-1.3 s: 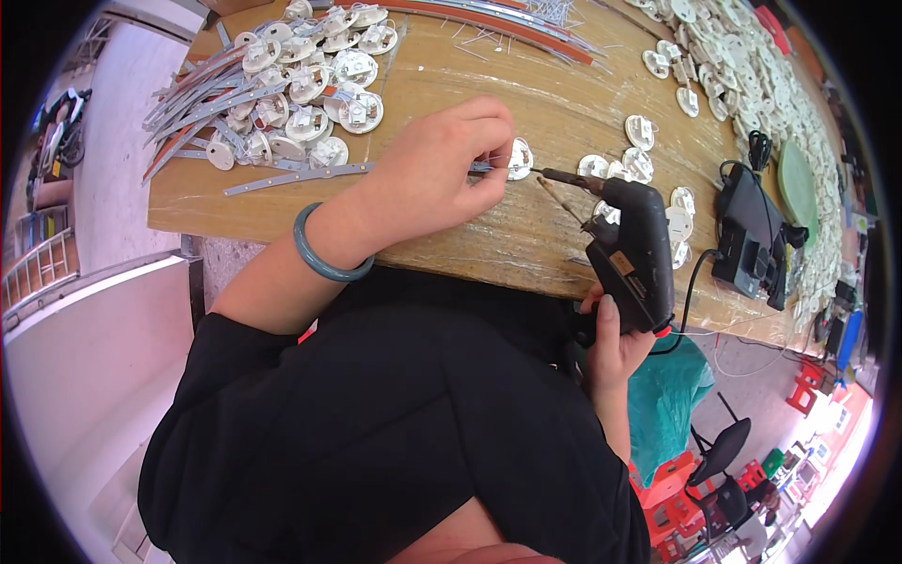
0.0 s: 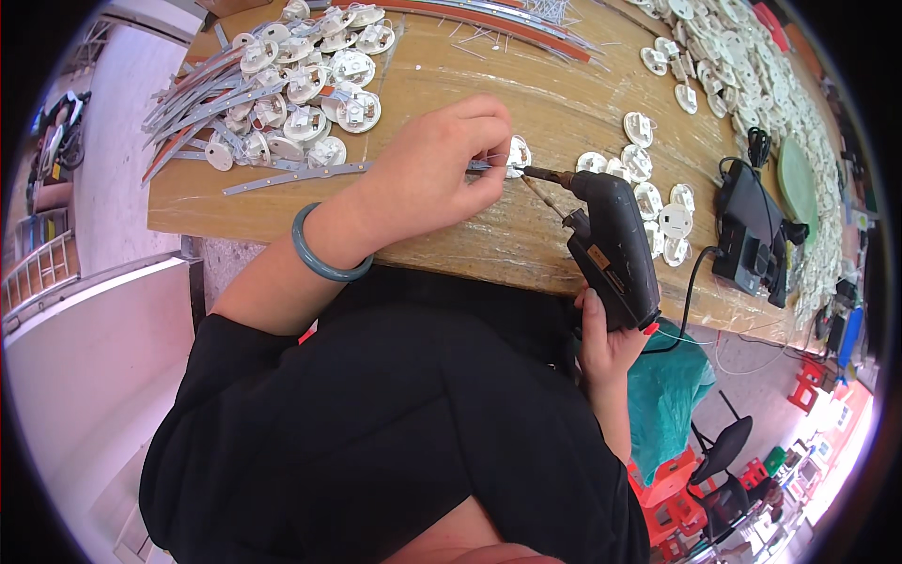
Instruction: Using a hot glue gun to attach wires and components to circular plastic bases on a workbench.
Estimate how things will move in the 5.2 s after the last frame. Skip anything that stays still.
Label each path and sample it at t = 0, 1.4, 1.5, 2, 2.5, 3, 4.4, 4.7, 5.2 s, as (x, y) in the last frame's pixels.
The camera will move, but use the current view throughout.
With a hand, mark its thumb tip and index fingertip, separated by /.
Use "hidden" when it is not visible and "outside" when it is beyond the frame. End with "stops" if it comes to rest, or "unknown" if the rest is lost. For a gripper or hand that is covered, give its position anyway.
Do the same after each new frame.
black soldering gun with red trigger: (617, 251) (681, 234) (682, 235) (680, 239) (668, 243) (664, 242) (678, 249) stops
thin LED strip with wires: (352, 168) (350, 168) (349, 169) (342, 174) (338, 165) (330, 165) (336, 176) (346, 176) (360, 169)
left hand: (494, 169)/(488, 164) (497, 177)/(490, 166) (497, 179)/(492, 167) (496, 173)/(503, 166) (507, 161)/(508, 151) (521, 147)/(524, 136) (503, 159)/(491, 143) (502, 152)/(493, 147) (515, 157)/(511, 147)
right hand: (579, 298)/(609, 268) (651, 277)/(652, 248) (652, 277)/(652, 248) (647, 282)/(653, 251) (632, 284)/(634, 253) (625, 282)/(627, 252) (637, 285)/(649, 251) stops

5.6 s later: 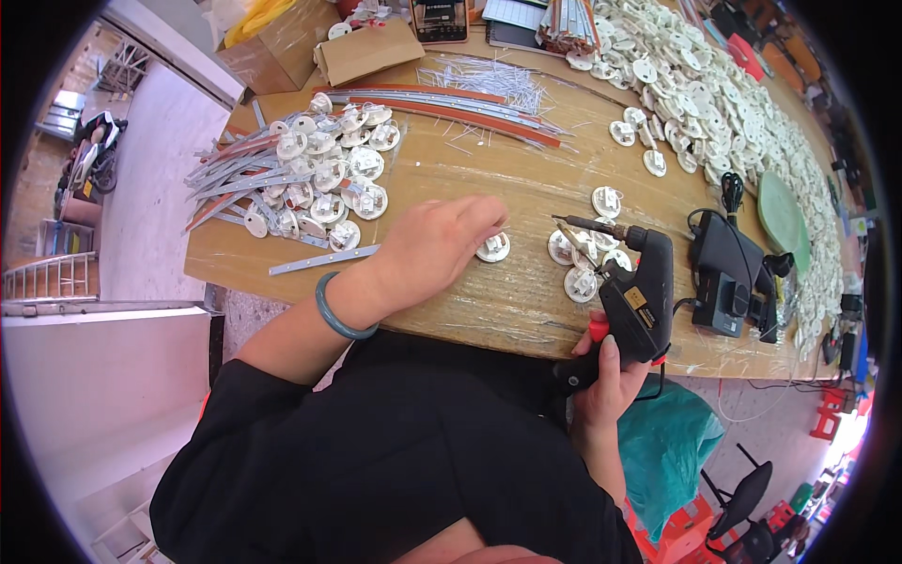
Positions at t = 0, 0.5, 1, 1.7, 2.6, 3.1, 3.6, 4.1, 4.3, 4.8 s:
black soldering gun with red trigger: (641, 298) (637, 297) (638, 299) (619, 306) (589, 295) (585, 292) (586, 293) (586, 295) (597, 296) (586, 296)
thin LED strip with wires: (369, 251) (327, 270) (350, 260) (359, 227) (345, 225) stops
right hand: (603, 341)/(613, 310) (603, 339)/(609, 312) (603, 340)/(620, 308) (587, 351)/(589, 325) (558, 345)/(580, 314) (556, 345)/(578, 310) (555, 343)/(579, 310) (556, 344)/(579, 311) (564, 342)/(575, 317) (555, 345)/(579, 312)

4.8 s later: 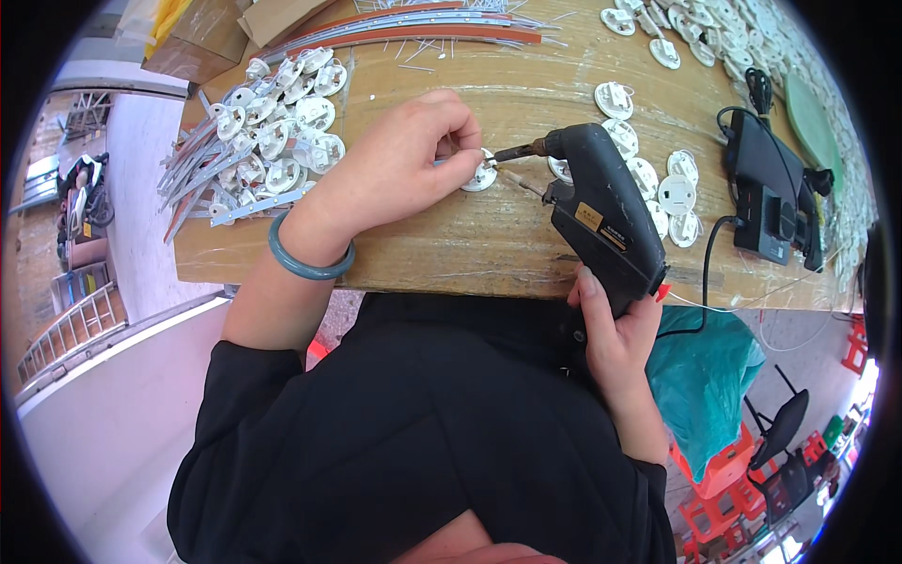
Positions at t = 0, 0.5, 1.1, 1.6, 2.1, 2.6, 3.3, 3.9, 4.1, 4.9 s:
black soldering gun with red trigger: (606, 219) (614, 220) (604, 222) (608, 230) (603, 229) (602, 228) (626, 227) (629, 227) (632, 223) (857, 314)
thin LED strip with wires: (299, 195) (299, 196) (295, 196) (235, 215) (232, 219) (232, 219) (232, 218) (450, 167) (302, 196) (432, 165)
left hand: (470, 157)/(462, 154) (475, 157)/(462, 153) (473, 160)/(462, 154) (470, 157)/(462, 150) (471, 159)/(465, 150) (474, 161)/(468, 152) (477, 159)/(467, 151) (485, 181)/(471, 159) (490, 185)/(472, 156) (471, 178)/(462, 164)
right hand: (575, 283)/(600, 239) (577, 285)/(602, 244) (575, 284)/(597, 245) (575, 290)/(600, 250) (572, 292)/(598, 249) (570, 291)/(595, 248) (596, 284)/(597, 255) (597, 283)/(601, 250) (600, 283)/(601, 250) (845, 309)/(845, 310)

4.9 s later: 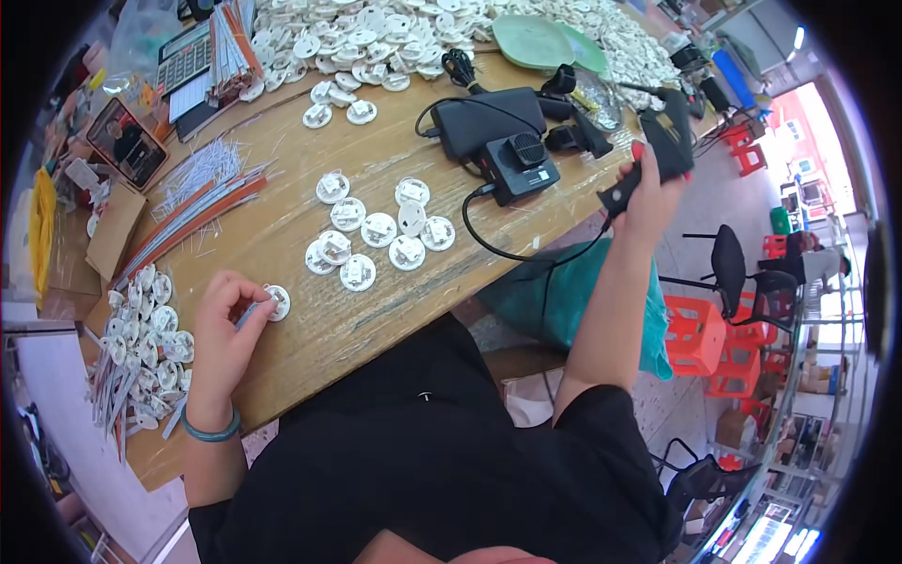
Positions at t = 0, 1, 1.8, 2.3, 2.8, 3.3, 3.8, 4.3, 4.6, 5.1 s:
black soldering gun with red trigger: (665, 138) (363, 230) (404, 273) (386, 284) (376, 286) (375, 287) (374, 284) (370, 285) (378, 279) (381, 274)
thin LED strip with wires: (242, 319) hidden (175, 407) (256, 308) stops
left hand: (270, 311)/(259, 306) (253, 296)/(249, 299) (265, 300)/(263, 298) stops
right hand: (648, 148)/(653, 148) (366, 285)/(369, 249) (405, 332)/(399, 300) (395, 344)/(393, 299) (387, 343)/(384, 297) (388, 344)/(382, 303) (387, 346)/(381, 303) (384, 341)/(382, 298) (390, 340)/(386, 297) (391, 336)/(389, 294)

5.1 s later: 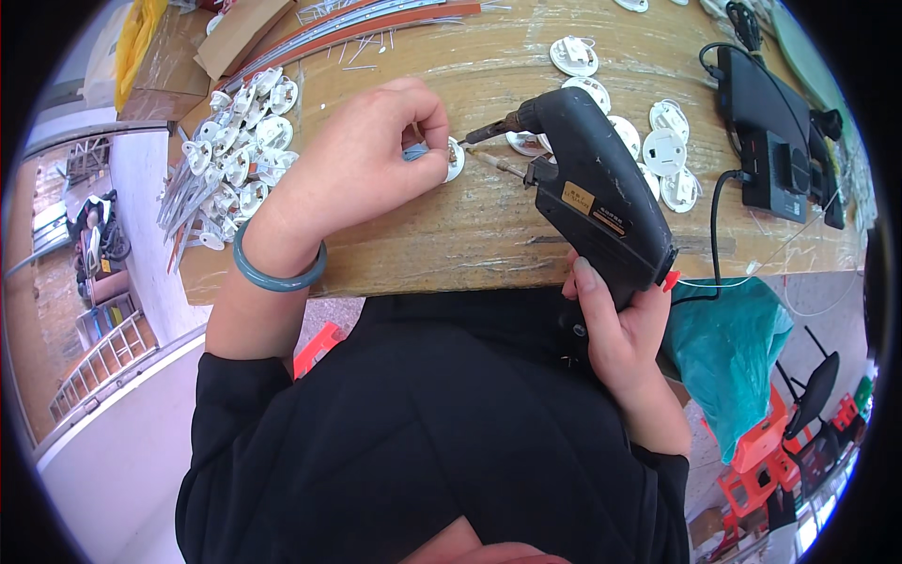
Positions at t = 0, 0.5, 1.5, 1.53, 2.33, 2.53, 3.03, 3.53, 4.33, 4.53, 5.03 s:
black soldering gun with red trigger: (599, 196) (625, 190) (662, 187) (666, 183) (532, 63) (534, 83) (568, 84) (600, 114) (757, 168) (754, 177) (759, 167)
white round plastic base: (452, 159) (443, 158) (381, 182) (365, 187) (379, 238) (411, 246) (424, 245) (438, 237) (197, 140) (209, 127) hidden
thin LED strip with wires: (413, 151) (399, 162) (221, 277) (212, 278) (212, 301) (231, 294) (235, 296) (252, 282) (147, 213) hidden hidden
left hand: (434, 154)/(425, 146) (434, 173)/(419, 156) (363, 245)/(374, 167) (344, 244)/(354, 165) (363, 290)/(364, 202) (392, 300)/(404, 218) (408, 311)/(417, 232) (423, 285)/(427, 215) (208, 159)/(199, 125) (210, 116)/(198, 83) (531, 137)/(534, 100)
right hand: (573, 277)/(594, 225) (596, 266)/(594, 233) (623, 250)/(621, 219) (633, 252)/(635, 218) (413, 269)/(458, 132) (411, 268)/(454, 140) (441, 246)/(490, 138) (454, 251)/(491, 155) (662, 237)/(700, 181) (678, 234)/(704, 180) (697, 226)/(712, 170)

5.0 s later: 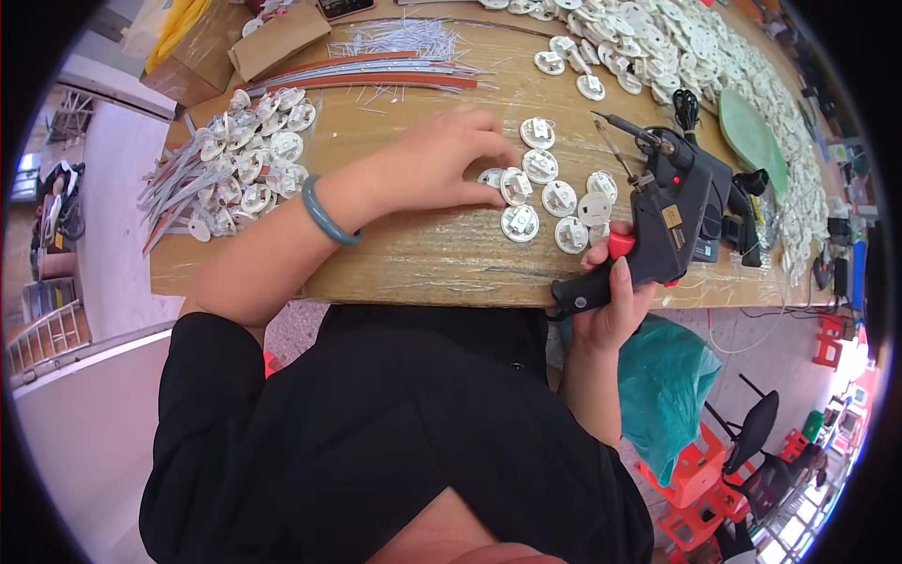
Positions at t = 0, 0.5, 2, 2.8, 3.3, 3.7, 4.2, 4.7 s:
black soldering gun with red trigger: (671, 219) (670, 221) (666, 218) (656, 211) (543, 166) (559, 172) (563, 179) (556, 190)
white round plastic base: (493, 183) (493, 183) (462, 194) (419, 208) hidden hidden hidden (418, 207)
thin LED strip with wires: hidden hidden (337, 152) (307, 199) (305, 241) (323, 258) (406, 246) (383, 236)
left hand: (496, 192)/(503, 164) (422, 87)/(419, 70) (467, 212)/(447, 178) (432, 228)/(423, 181) (441, 254)/(427, 226) (445, 268)/(453, 248) (440, 257)/(444, 251) (405, 240)/(401, 233)
right hand: (617, 263)/(634, 224) (617, 263)/(631, 226) (612, 262)/(632, 227) (586, 252)/(625, 217) (468, 254)/(510, 182) (468, 249)/(514, 189) (469, 250)/(521, 191) (485, 256)/(526, 207)

